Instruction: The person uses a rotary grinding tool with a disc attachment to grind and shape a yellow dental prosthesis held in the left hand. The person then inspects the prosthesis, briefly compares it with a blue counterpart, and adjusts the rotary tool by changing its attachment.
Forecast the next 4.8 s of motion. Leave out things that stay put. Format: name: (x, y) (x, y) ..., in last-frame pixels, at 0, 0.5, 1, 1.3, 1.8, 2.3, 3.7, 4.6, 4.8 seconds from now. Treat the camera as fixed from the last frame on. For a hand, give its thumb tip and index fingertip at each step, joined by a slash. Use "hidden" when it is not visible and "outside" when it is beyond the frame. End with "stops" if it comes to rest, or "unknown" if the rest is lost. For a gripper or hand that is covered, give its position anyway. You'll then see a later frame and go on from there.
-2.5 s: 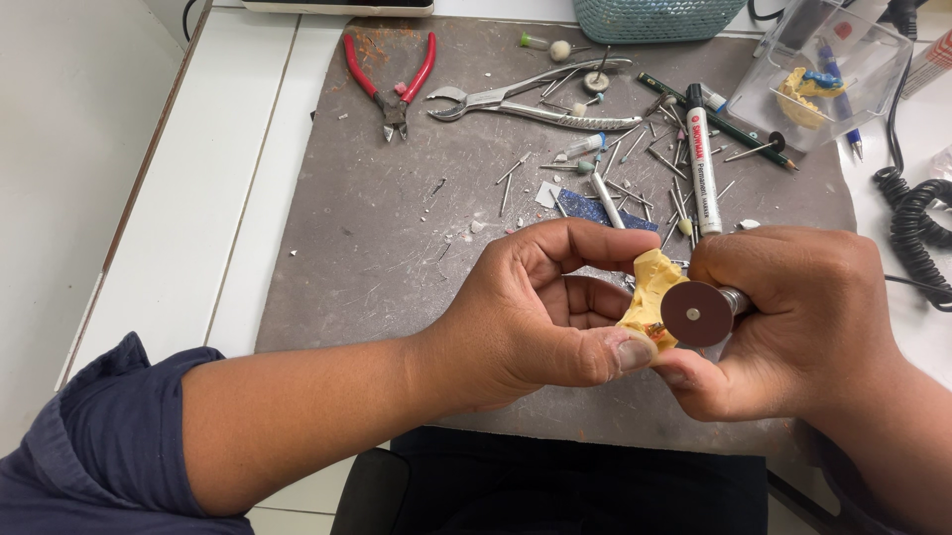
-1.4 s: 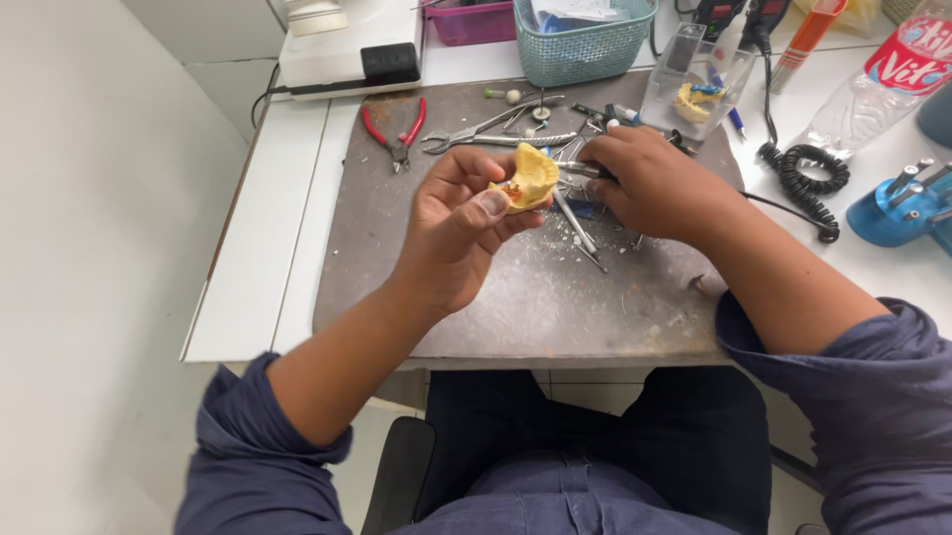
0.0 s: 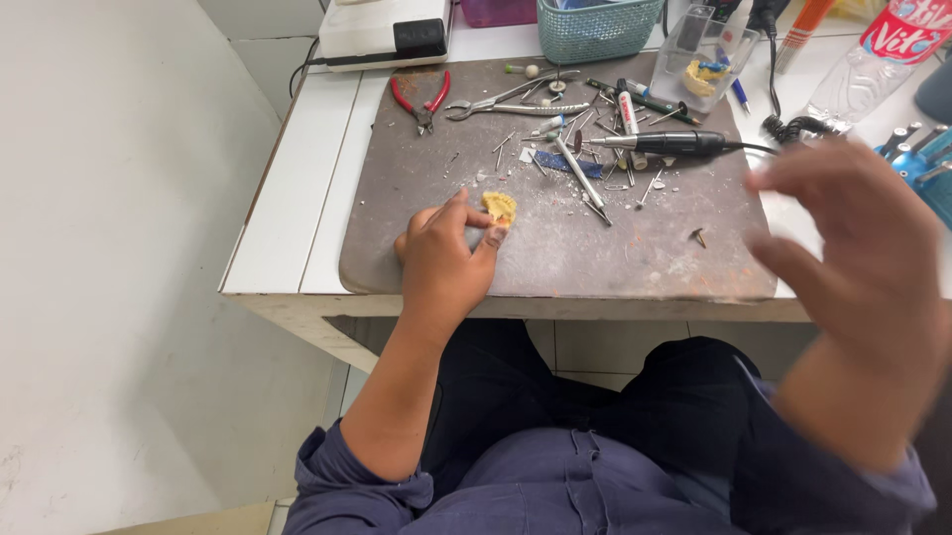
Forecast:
yellow dental cast: (500, 210) (498, 214) (498, 214) (498, 214) (498, 214) (490, 215) (738, 201) outside outside
clear face shield with black frame: hidden hidden (734, 519) (644, 351) (433, 109) (440, 110) stops
left hand: (499, 236)/(482, 227) (488, 479)/(467, 414) outside/(494, 495) (480, 282)/(484, 268) (370, 78)/(363, 60) (367, 117)/(314, 81) (657, 224)/(650, 198) (826, 226)/(818, 202) (826, 236)/(821, 209)
right hand: (743, 243)/(763, 190) (861, 498)/(902, 441) (854, 500)/(902, 438) (777, 327)/(820, 275) (645, 321)/(645, 287) (485, 247)/(467, 192) (695, 236)/(724, 203) (843, 226)/(889, 190) (842, 222)/(878, 185)

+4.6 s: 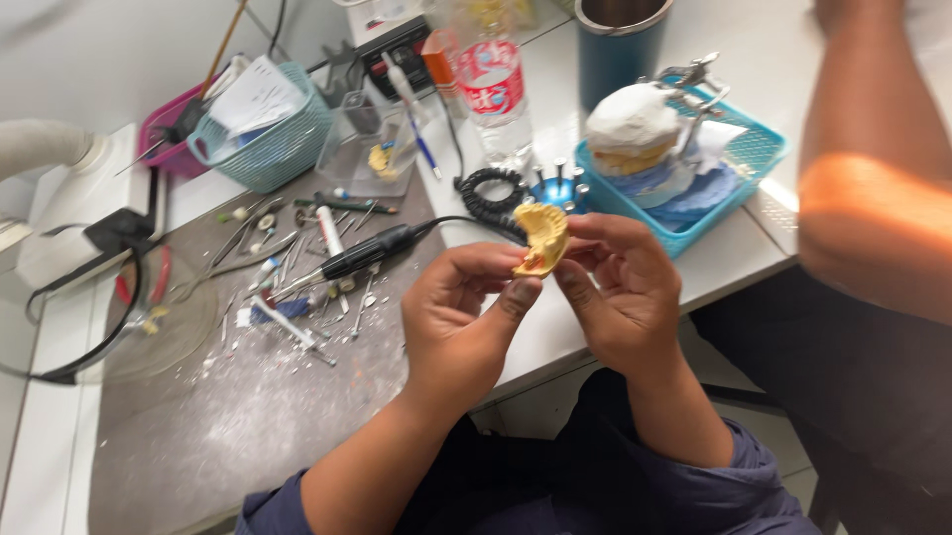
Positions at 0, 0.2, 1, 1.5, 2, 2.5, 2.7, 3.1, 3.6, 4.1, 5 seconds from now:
yellow dental cast: (541, 239) (535, 246) (532, 244) (540, 273) (550, 243) (587, 236) (589, 243) (590, 244) (595, 242) (600, 244) (601, 252)
left hand: (530, 285)/(514, 264) (542, 290)/(522, 267) (553, 262)/(513, 187) (545, 311)/(519, 227) (537, 282)/(515, 206) (568, 264)/(551, 194) (568, 268)/(552, 200) (561, 268)/(550, 198) (570, 265)/(558, 195) (583, 265)/(566, 194) (585, 276)/(562, 194)
right hand: (557, 270)/(573, 223) (555, 264)/(563, 222) (570, 237)/(568, 201) (561, 304)/(572, 239) (555, 314)/(572, 219) (582, 317)/(614, 229) (581, 324)/(615, 233) (575, 330)/(613, 234) (583, 332)/(620, 233) (592, 328)/(629, 222) (591, 331)/(630, 231)

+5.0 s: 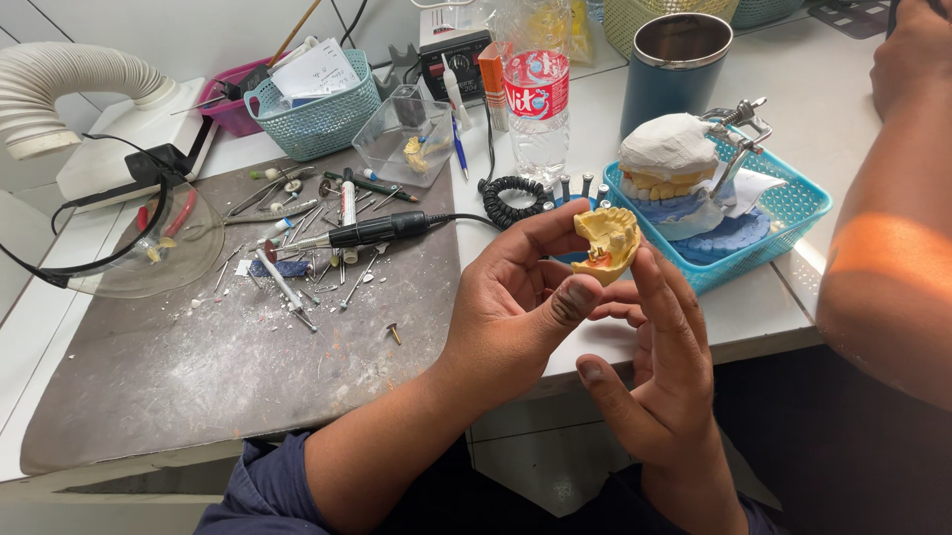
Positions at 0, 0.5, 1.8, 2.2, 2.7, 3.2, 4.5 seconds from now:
yellow dental cast: (608, 244) (620, 254) (598, 266) stops
left hand: (590, 288)/(584, 209) (598, 301)/(605, 207) (620, 333)/(550, 247) (604, 325)/(557, 228) (589, 314)/(559, 224) (569, 301)/(571, 225) (578, 308)/(574, 223)
right hand: (585, 356)/(646, 255) (591, 358)/(660, 264) (591, 361)/(630, 276) (587, 363)/(636, 275) (588, 363)/(633, 279) stops

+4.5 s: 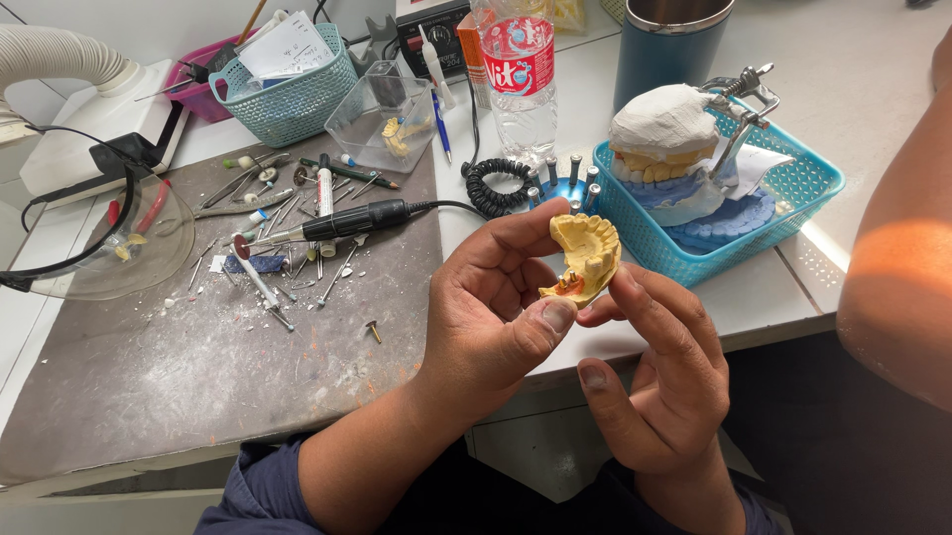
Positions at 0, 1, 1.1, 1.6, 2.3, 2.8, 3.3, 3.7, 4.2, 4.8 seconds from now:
yellow dental cast: (585, 257) (312, 245) (317, 259) (331, 292) (339, 330) (359, 361) (355, 353) (343, 324) (268, 300) (271, 185)
blue dental cast: hidden hidden hidden hidden hidden (355, 106) (340, 94) (312, 19) (350, 28) (382, 79)
left hand: (566, 303)/(563, 209) (287, 286)/(300, 205) (296, 301)/(304, 220) (330, 327)/(318, 261) (328, 368)/(334, 299) (332, 391)/(364, 329) (331, 387)/(358, 320) (313, 353)/(343, 298) (203, 325)/(288, 273) (265, 220)/(258, 151)
right hand: (586, 358)/(624, 275) (713, 257)/(691, 170) (778, 302)/(701, 192) (553, 344)/(519, 259) (313, 40)/(301, 39) (352, 76)/(372, 71) (326, 129)/(338, 100) outside outside/(317, 1) (409, 57)/(379, 20)

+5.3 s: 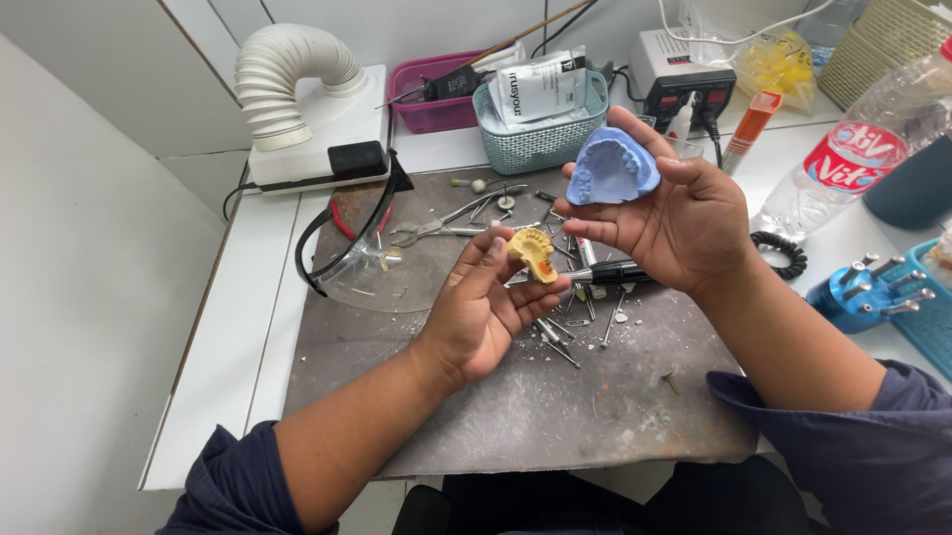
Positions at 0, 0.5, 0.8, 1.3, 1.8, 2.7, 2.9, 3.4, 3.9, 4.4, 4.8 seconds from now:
yellow dental cast: (533, 253) (518, 247) (523, 250) (531, 258) (523, 243) (547, 305) (552, 302) (648, 299) (840, 339) outside hidden
blue dental cast: (611, 168) (591, 194) (581, 234) (564, 261) (551, 238) (544, 270) (550, 265) (641, 249) (833, 274) outside hidden
left hand: (496, 244)/(513, 233) (520, 271)/(498, 227) (524, 278)/(511, 224) (534, 294)/(519, 236) (531, 281)/(507, 230) (571, 331)/(544, 251) (576, 318)/(550, 248) (667, 321)/(676, 228) (855, 364)/(942, 262) outside outside
right hand: (664, 157)/(608, 109) (620, 222)/(582, 145) (588, 293)/(579, 176) (569, 330)/(561, 208) (549, 302)/(553, 194) (552, 292)/(559, 230) (553, 270)/(564, 212) (681, 331)/(712, 143) (760, 295)/(852, 206) (512, 258)/(531, 168) (526, 248)/(534, 180)

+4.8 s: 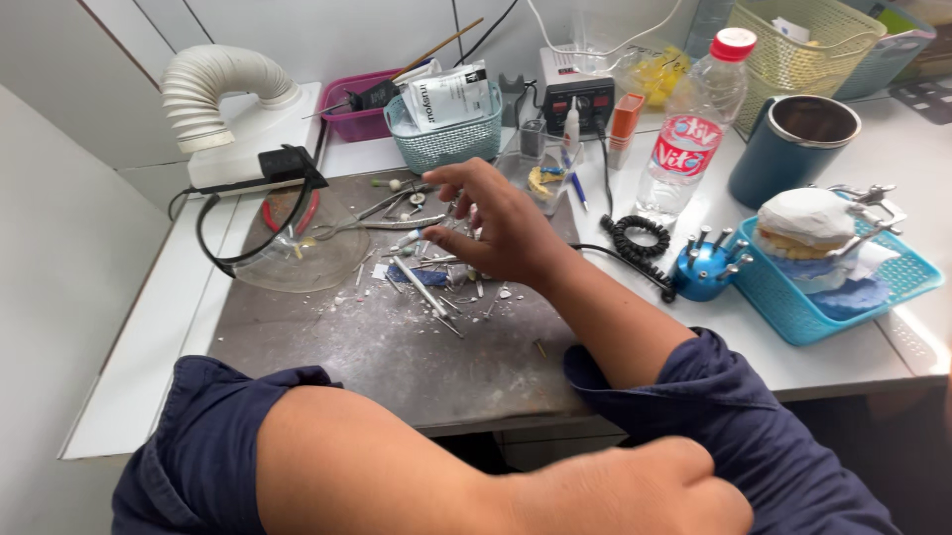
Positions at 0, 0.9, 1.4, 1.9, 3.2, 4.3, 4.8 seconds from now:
left hand: outside/(674, 530) (412, 243)/(404, 212) (439, 288)/(437, 242) (456, 287)/(453, 248) (411, 250)/(411, 238) unknown
right hand: (431, 238)/(433, 176) (507, 274)/(506, 242) (506, 280)/(502, 251) (495, 273)/(493, 252) (506, 276)/(505, 249) (613, 504)/(620, 471) outside

